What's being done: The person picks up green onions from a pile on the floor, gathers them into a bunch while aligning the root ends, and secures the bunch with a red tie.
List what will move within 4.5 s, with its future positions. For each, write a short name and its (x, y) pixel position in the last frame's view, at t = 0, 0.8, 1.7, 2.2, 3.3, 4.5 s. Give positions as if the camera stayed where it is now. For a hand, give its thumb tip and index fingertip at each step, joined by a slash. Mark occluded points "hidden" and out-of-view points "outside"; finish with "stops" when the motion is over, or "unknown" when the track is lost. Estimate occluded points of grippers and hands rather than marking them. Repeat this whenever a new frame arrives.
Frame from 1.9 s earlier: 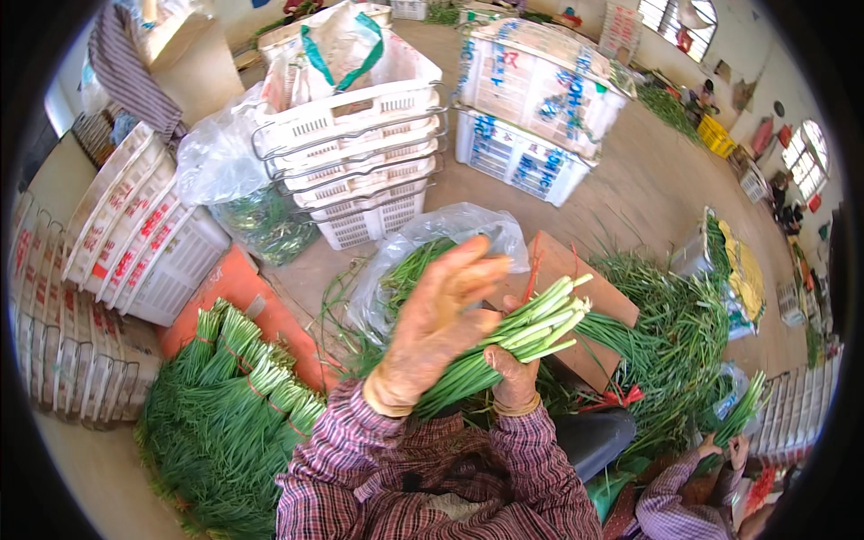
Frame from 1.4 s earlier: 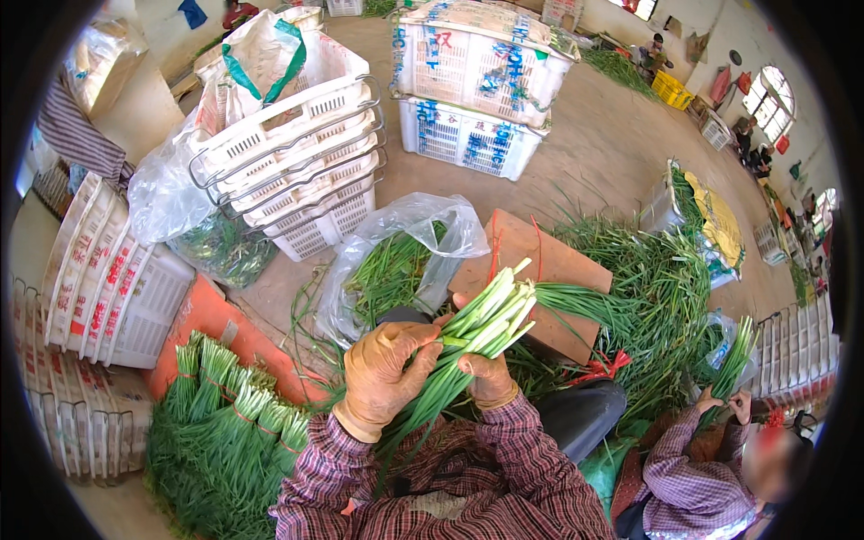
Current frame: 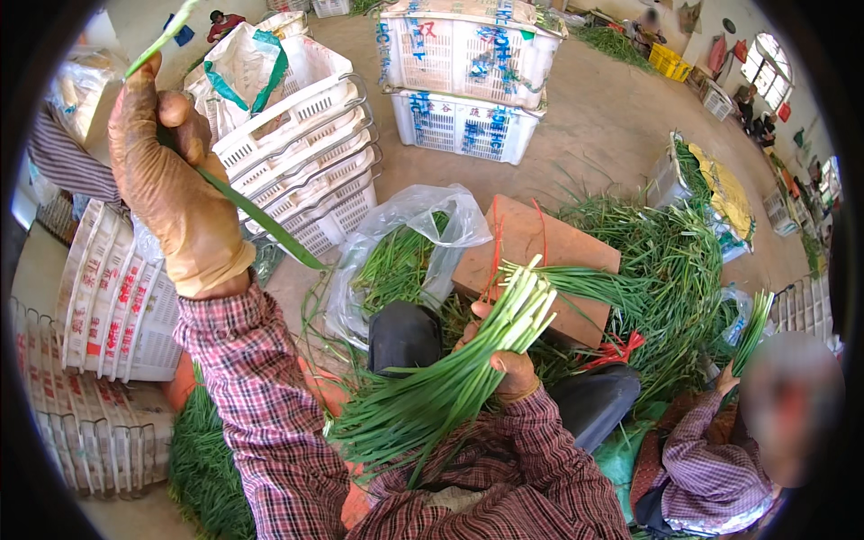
bunch of green onions: (462, 375) (462, 363) (457, 405) (459, 420) stops
left hand: (144, 84)/(173, 63) (487, 356)/(460, 293) (442, 412)/(462, 409) (445, 414)/(466, 413) (460, 403)/(474, 405) (459, 416)/(469, 402)
right hand: (493, 360)/(473, 304) (482, 353)/(466, 315) (492, 376)/(493, 331) (526, 335)/(496, 314) (515, 407)/(518, 387) (517, 393)/(518, 386)

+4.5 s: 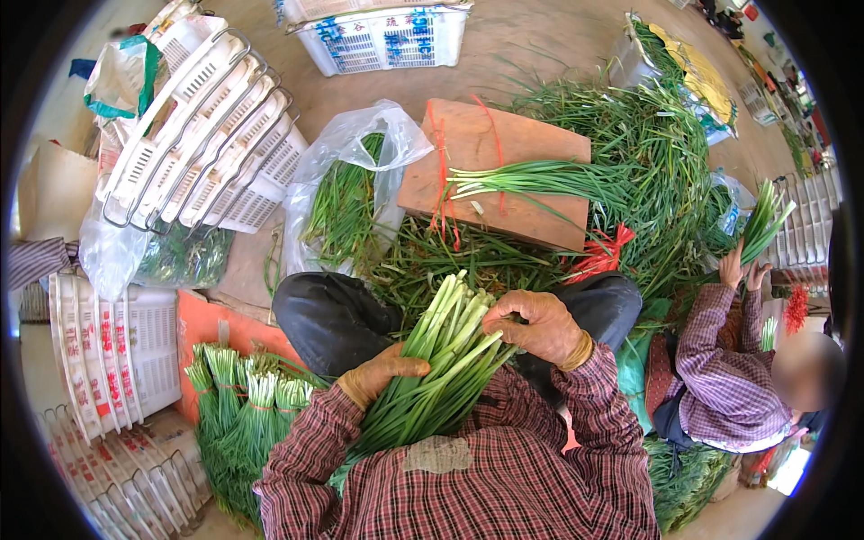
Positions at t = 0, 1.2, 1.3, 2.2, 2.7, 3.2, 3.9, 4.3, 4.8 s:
bunch of green onions: (435, 367) (441, 366) (440, 365) (387, 348) (400, 345) (414, 352) stops
left hand: (431, 368)/(445, 342) (432, 372)/(448, 345) (432, 372)/(448, 343) (376, 349)/(394, 319) (395, 355)/(404, 320) (405, 370)/(417, 333) (413, 362)/(421, 330) (415, 373)/(427, 337) (421, 366)/(432, 337)
right hand: (492, 330)/(492, 321) (515, 308)/(513, 286) (515, 322)/(513, 302) (467, 336)/(475, 270) (450, 306)/(448, 262) (449, 298)/(453, 289) (436, 302)/(445, 257) (419, 326)/(432, 248) (423, 312)/(443, 238)

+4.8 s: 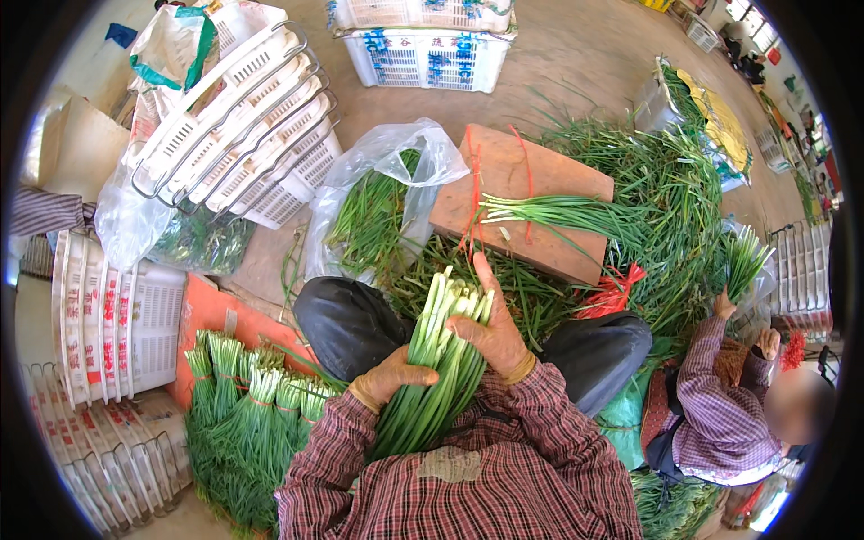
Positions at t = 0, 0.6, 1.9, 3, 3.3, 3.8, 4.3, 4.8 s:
bunch of green onions: (436, 364) (449, 370) (526, 331) (527, 341) (527, 345) (531, 359) (530, 354) (527, 350)
left hand: (441, 377)/(452, 351) (475, 351)/(489, 321) (468, 363)/(470, 349) (489, 376)/(481, 357) (489, 388)/(483, 371) (467, 373)/(453, 379) (478, 369)/(466, 350) (488, 362)/(468, 330)
right hand: (453, 324)/(475, 258) (489, 289)/(473, 228) (676, 304)/(695, 240) (692, 335)/(716, 254) (686, 345)/(713, 260) (678, 376)/(715, 290) (680, 370)/(717, 295) (651, 407)/(714, 331)

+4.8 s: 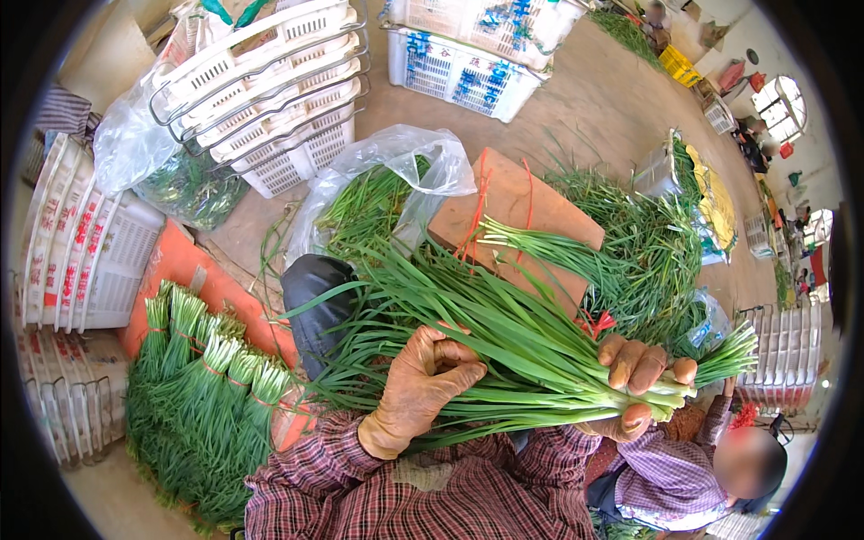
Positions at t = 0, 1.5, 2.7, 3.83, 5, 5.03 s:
bunch of green onions: (524, 362) (553, 365) (668, 349) (377, 379) (440, 304) (439, 304)
left hand: (475, 370)/(462, 336) (270, 299)/(260, 272) (501, 408)/(466, 233) (392, 363)/(391, 263) (461, 298)/(451, 271) (462, 297)/(451, 272)
right hand: (633, 423)/(692, 364) (705, 388)/(730, 345) (659, 310)/(697, 258) (324, 360)/(301, 306) (449, 363)/(454, 292) (447, 365)/(450, 294)

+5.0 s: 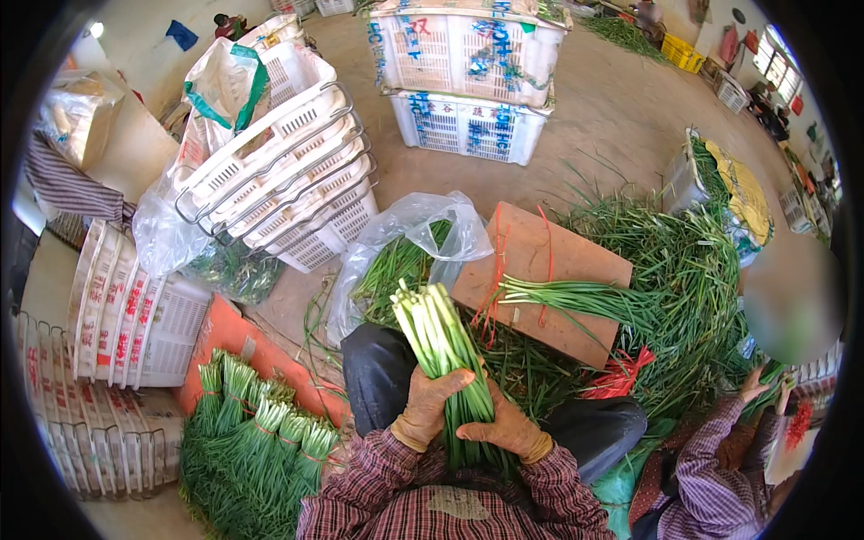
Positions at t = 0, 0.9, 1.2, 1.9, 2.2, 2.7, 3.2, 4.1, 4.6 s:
bunch of green onions: (454, 375) (452, 349) (459, 375) (460, 379) (465, 385) (468, 382) (460, 383) stops
left hand: (470, 370)/(466, 343) (463, 360)/(461, 321) (439, 375)/(470, 334) (441, 373)/(476, 351) (469, 382)/(475, 349) (464, 377)/(469, 346) (453, 377)/(458, 338) (451, 387)/(467, 353) (455, 379)/(464, 343)
right hand: (459, 432)/(469, 362) (455, 409)/(487, 351) (484, 391)/(505, 348) (461, 361)/(475, 340) (462, 361)/(477, 335) (460, 359)/(466, 338) (472, 359)/(466, 342) (469, 322)/(453, 321) (475, 318)/(465, 311)

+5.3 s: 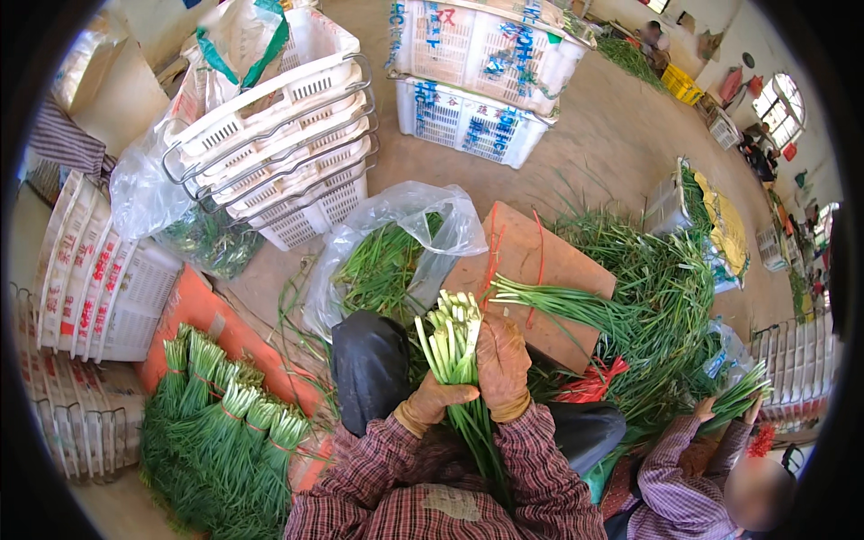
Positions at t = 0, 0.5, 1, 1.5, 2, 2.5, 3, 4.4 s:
bunch of green onions: (463, 381) (472, 387) (480, 388) (481, 386) (484, 387) (473, 428) (476, 434) (621, 371)
left hand: (475, 392)/(475, 344) (486, 398)/(493, 354) (491, 403)/(498, 358) (493, 403)/(500, 359) (491, 411)/(504, 361) (452, 422)/(467, 380) (443, 416)/(457, 379) (412, 259)/(446, 195)
right hand: (479, 333)/(481, 315) (484, 342)/(479, 312) (500, 324)/(498, 311) (495, 326)/(498, 313) (503, 296)/(502, 264) (414, 377)/(403, 320) (420, 364)/(423, 350) (675, 370)/(680, 303)

